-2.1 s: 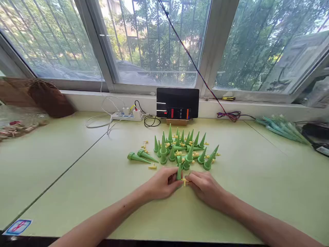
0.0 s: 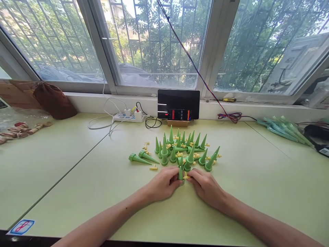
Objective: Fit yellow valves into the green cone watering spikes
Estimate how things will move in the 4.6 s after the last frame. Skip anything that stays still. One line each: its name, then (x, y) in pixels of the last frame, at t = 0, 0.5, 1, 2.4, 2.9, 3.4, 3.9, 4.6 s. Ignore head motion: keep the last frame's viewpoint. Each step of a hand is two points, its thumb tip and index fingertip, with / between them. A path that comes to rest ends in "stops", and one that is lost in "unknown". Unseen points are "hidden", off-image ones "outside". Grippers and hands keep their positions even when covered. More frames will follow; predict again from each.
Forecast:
left hand: (181, 181)/(179, 184) (182, 182)/(183, 183) (183, 180)/(182, 182) (185, 180)/(183, 182) (183, 180)/(179, 184) (183, 180)/(186, 180) (180, 175)/(186, 173) (185, 178)/(185, 182)
right hand: (189, 176)/(187, 181) (190, 177)/(192, 187) (190, 174)/(189, 182) (192, 178)/(188, 181) (192, 177)/(188, 182) (192, 176)/(192, 186) (187, 175)/(195, 185) (186, 179)/(195, 189)

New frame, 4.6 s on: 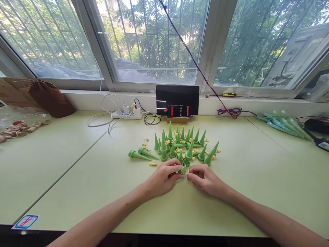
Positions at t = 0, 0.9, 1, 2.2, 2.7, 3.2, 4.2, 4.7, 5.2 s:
green cone watering spike: (183, 172) (183, 171) (183, 172) (172, 175) stops
yellow T-shaped valve: (188, 174) (187, 175) (187, 175) (177, 175) stops
small yellow valve screw: (144, 145) (144, 145) (144, 145) (144, 145) (144, 145) hidden hidden (146, 147) (158, 150)
green cone watering spike: (137, 155) (137, 155) (137, 155) (137, 155) (137, 155) (137, 155) (144, 159) (144, 160) (135, 157)
left hand: (184, 173)/(185, 177) (183, 175)/(180, 181) (183, 177)/(178, 181) (174, 171)/(176, 167) (169, 160)/(163, 168) (146, 145)/(147, 147) (152, 149)/(150, 152) (150, 148)/(150, 151) (158, 148)/(157, 151)
right hand: (186, 174)/(194, 184) (188, 177)/(196, 186) (187, 177)/(194, 186) (186, 177)/(190, 186) (186, 176)/(190, 186) (186, 176)/(189, 186) (186, 176)/(189, 186) (186, 176)/(189, 186) (186, 175)/(188, 184)

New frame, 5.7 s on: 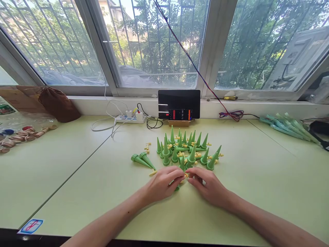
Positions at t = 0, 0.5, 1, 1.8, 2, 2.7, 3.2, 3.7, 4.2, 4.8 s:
green cone watering spike: (176, 184) (176, 184) (175, 180) (177, 177) (177, 176) (180, 175) stops
left hand: (181, 177)/(184, 180) (182, 178)/(186, 180) (183, 180)/(181, 175) (182, 185)/(182, 176) (182, 184)/(182, 175) (182, 186)/(185, 173) (182, 185)/(185, 172) (181, 185)/(185, 171) (182, 185)/(185, 172) (184, 184)/(186, 171)
right hand: (190, 178)/(185, 175) (190, 177)/(189, 180) (195, 173)/(194, 175) (194, 176)/(193, 178) (195, 179)/(194, 182) (192, 177)/(190, 180) (191, 177)/(189, 178) stops

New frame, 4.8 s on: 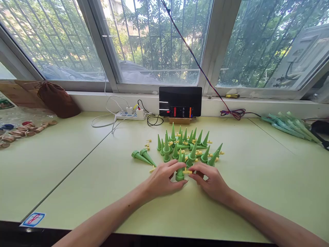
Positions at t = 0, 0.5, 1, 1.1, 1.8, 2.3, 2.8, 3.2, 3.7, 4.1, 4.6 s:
right hand: (191, 173)/(189, 173) (191, 172)/(189, 175) (191, 171)/(190, 177) (191, 171)/(192, 180) (190, 175)/(197, 186) (189, 174)/(198, 186) (191, 175)/(188, 178) (190, 173)/(198, 185) (191, 177)/(191, 175) (191, 173)/(194, 182) (191, 174)/(192, 179)

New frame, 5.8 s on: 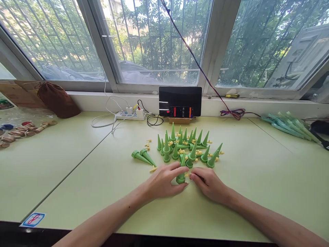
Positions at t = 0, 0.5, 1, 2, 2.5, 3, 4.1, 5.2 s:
right hand: (191, 173)/(197, 185) (190, 175)/(192, 179) (191, 175)/(200, 184) (191, 176)/(195, 183) stops

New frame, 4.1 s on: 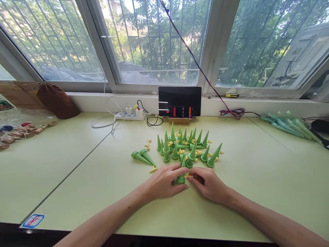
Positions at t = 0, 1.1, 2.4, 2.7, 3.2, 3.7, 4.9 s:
left hand: (185, 185)/(190, 173) (186, 181)/(190, 173) (186, 179)/(190, 172) (186, 179)/(190, 172) (185, 181)/(188, 170) (185, 180)/(189, 162) (182, 177)/(189, 178)
right hand: (190, 177)/(194, 184) (190, 178)/(194, 183) (190, 177)/(188, 180) (191, 177)/(189, 180) (191, 174)/(189, 178) (191, 173)/(192, 178) (194, 179)/(190, 186)

